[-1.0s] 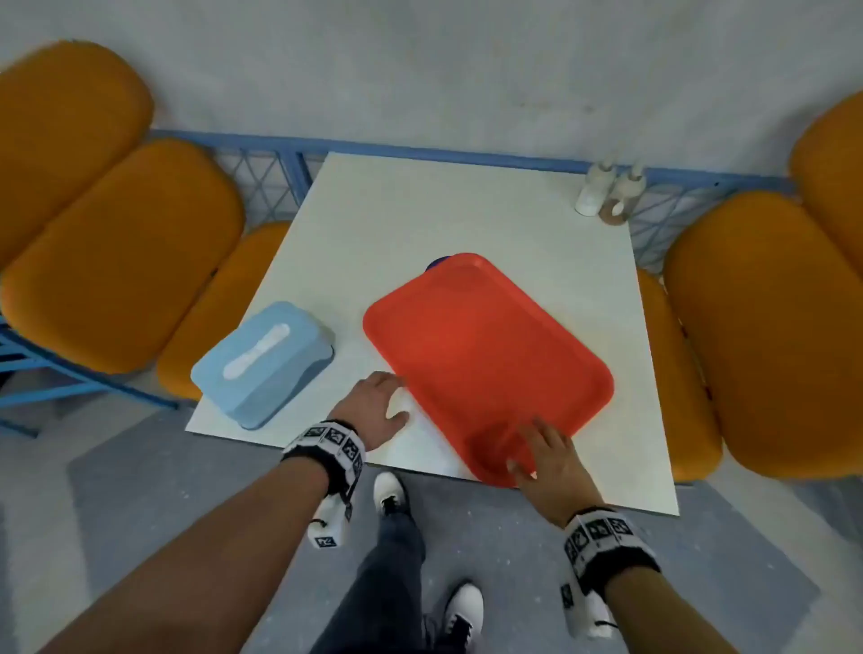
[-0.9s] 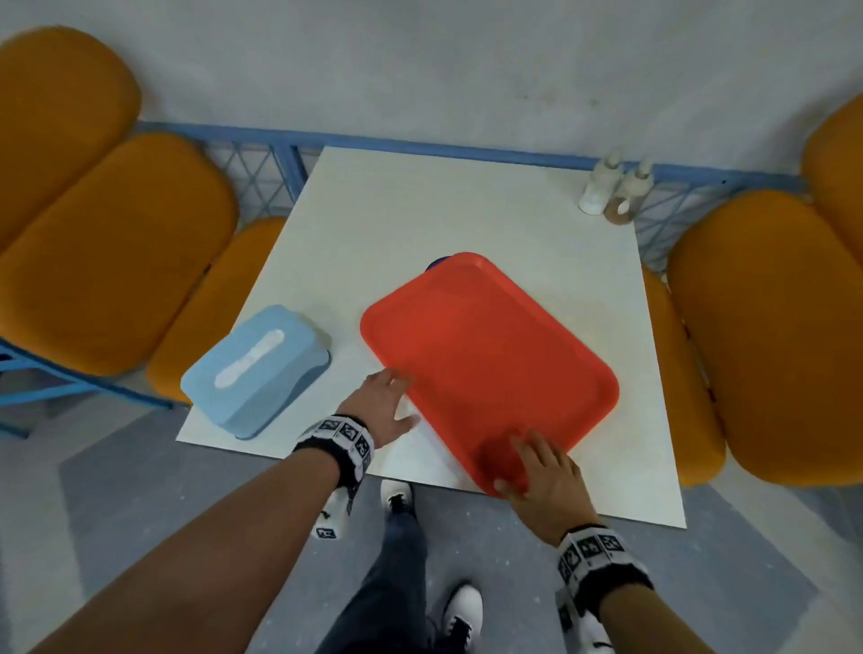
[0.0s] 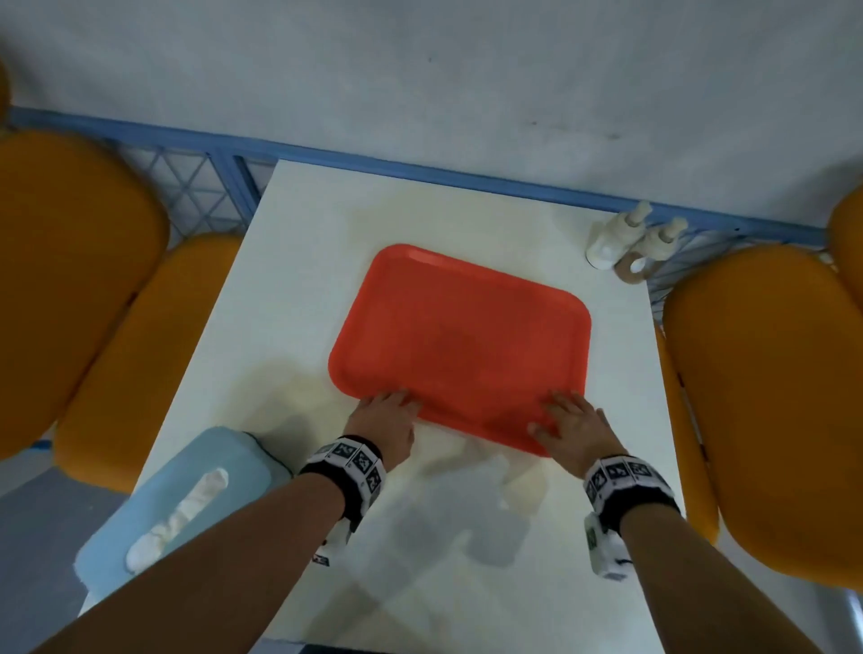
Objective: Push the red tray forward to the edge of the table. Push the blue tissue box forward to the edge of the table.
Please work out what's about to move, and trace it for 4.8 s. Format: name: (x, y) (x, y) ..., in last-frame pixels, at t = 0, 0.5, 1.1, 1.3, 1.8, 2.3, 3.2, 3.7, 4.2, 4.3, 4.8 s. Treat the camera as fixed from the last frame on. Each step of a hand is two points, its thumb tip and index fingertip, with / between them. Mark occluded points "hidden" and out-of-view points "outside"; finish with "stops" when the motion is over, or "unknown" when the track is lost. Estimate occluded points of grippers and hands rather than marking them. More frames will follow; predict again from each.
red plastic tray: (462, 347) (456, 294) (484, 258) (479, 267) (483, 248) stops
light blue tissue box: (182, 519) (182, 519) (182, 519) (182, 519) (182, 519) (182, 519) (182, 519) (182, 519) (182, 519) (200, 513) (240, 458)
left hand: (411, 425)/(420, 400) (427, 382)/(434, 353) (412, 317)/(415, 316) (407, 327)/(413, 328) (410, 299)/(413, 304) (411, 304)/(413, 308) (423, 299)/(423, 298) (345, 338)/(354, 317) (118, 577)/(106, 466) (118, 623)/(94, 485) (192, 574)/(143, 454)
right hand: (534, 425)/(542, 402) (528, 339)/(533, 315) (555, 334)/(533, 315) (531, 343)/(527, 335) (546, 323)/(531, 310) (545, 327)/(533, 314) (538, 318)/(533, 309) (512, 382)/(503, 362) (253, 592)/(266, 531) (202, 600)/(264, 499) (207, 487)/(283, 408)

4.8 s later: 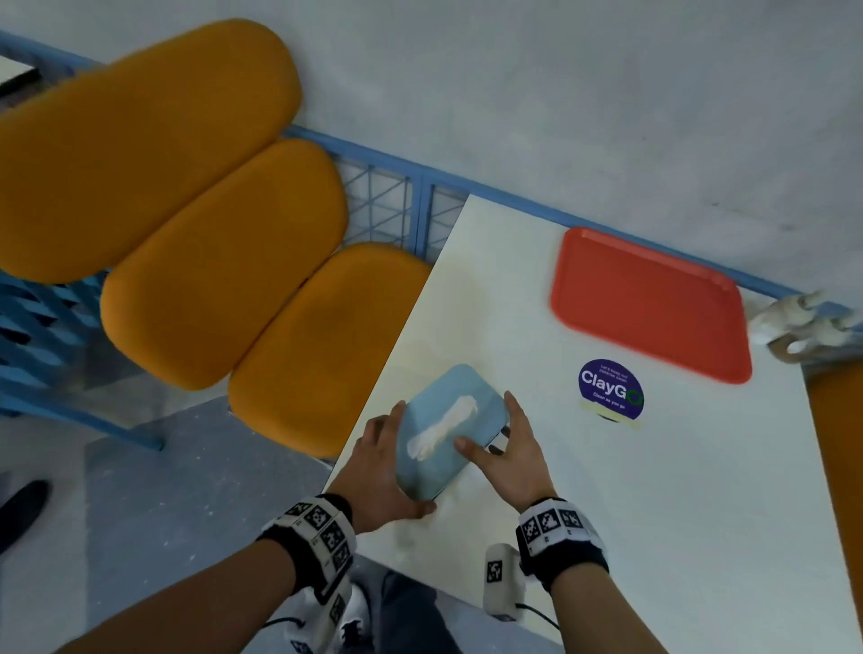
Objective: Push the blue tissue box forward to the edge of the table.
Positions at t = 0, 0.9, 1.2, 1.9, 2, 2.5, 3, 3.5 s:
light blue tissue box: (446, 430) (496, 266) (493, 264) (507, 227) (508, 221) (514, 213) stops
left hand: (440, 511)/(402, 402) (494, 293)/(486, 245) (473, 279)/(483, 268) (479, 216)/(483, 206) (479, 210)/(486, 200) (487, 207)/(481, 183) (487, 202)/(482, 179) (482, 208)/(481, 176)
right hand: (459, 441)/(506, 394) (510, 257)/(533, 238) (516, 256)/(545, 250) (529, 242)/(545, 220) (532, 234)/(547, 213) (539, 217)/(555, 203) (537, 210)/(556, 197) (533, 218)/(553, 197)

